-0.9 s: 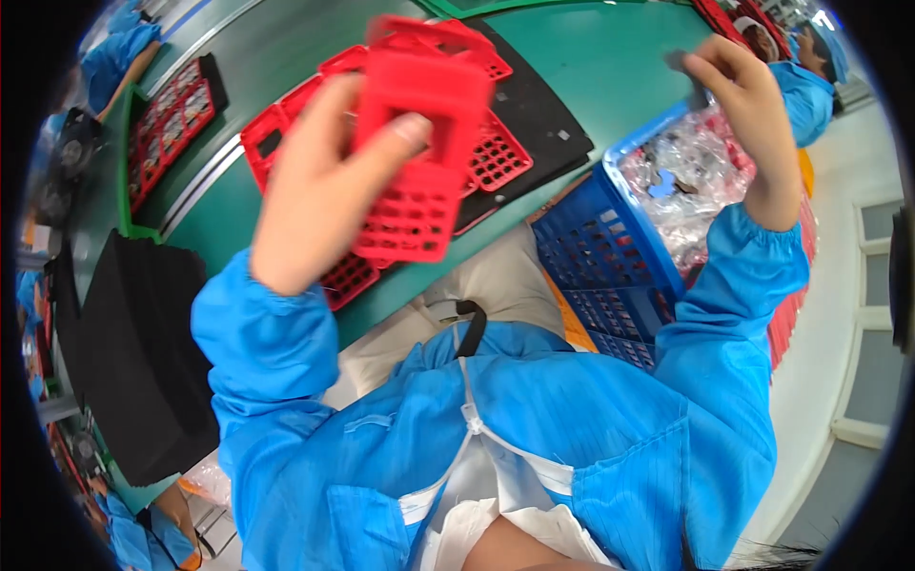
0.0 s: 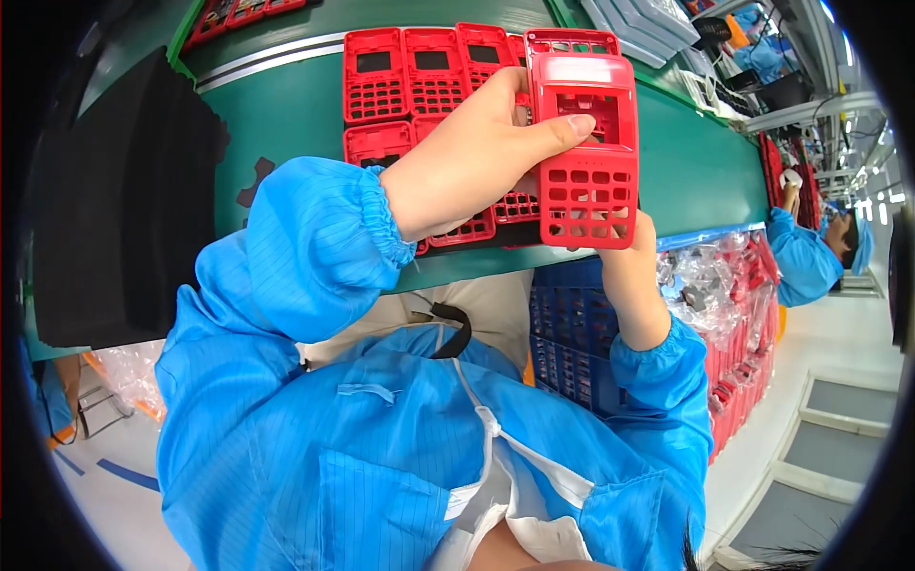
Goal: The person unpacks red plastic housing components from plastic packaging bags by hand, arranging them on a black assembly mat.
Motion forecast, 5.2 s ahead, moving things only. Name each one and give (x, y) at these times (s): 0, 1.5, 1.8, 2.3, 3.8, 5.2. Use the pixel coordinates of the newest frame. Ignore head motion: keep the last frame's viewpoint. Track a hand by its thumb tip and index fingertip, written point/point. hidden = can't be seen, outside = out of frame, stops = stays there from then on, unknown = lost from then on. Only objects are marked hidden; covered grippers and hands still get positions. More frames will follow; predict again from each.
red plastic phone housing: (588, 154) (694, 153) (613, 183) hidden (616, 193) hidden
red plastic phone housing: (569, 46) (565, 108) (559, 87) (620, 205) (700, 222) (700, 170)
black foam mat: (126, 207) (126, 207) (126, 207) (126, 207) hidden (487, 153)
left hand: (592, 121)/(573, 80) (561, 79)/(560, 75) (540, 50)/(541, 42) (597, 203)/(609, 154) unknown
right hand: (575, 225)/(561, 209) (706, 208)/(701, 211) (618, 222)/(634, 226) (635, 219)/(607, 188) (718, 208)/(674, 167) (706, 171)/(687, 164)

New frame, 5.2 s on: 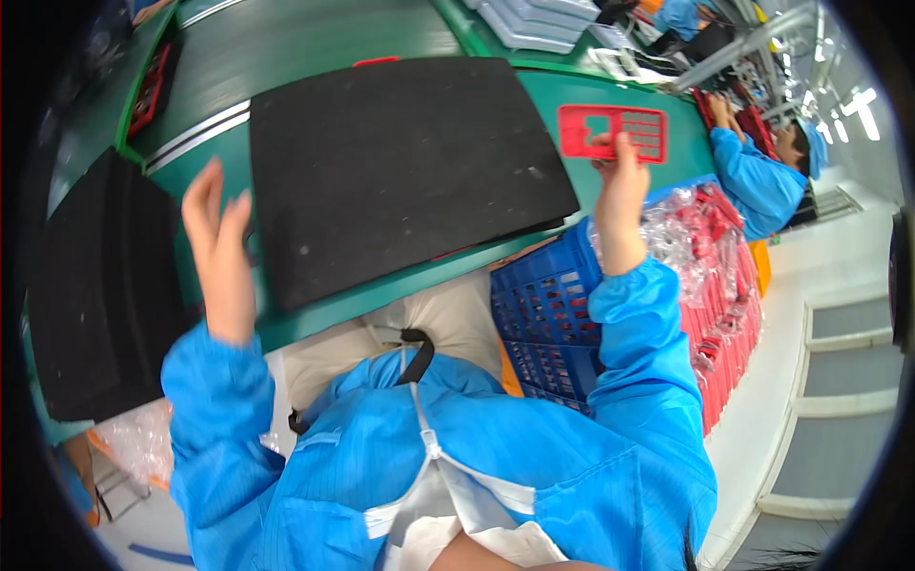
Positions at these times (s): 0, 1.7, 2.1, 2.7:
red plastic phone housing: (613, 134) (284, 113) stops
left hand: (243, 197)/(219, 163) (291, 132)/(267, 93) (223, 128)/(224, 93) (199, 120)/(201, 106)
right hand: (621, 134)/(601, 133) (374, 130)/(347, 116) (708, 226)/(716, 219) (722, 249)/(727, 246)

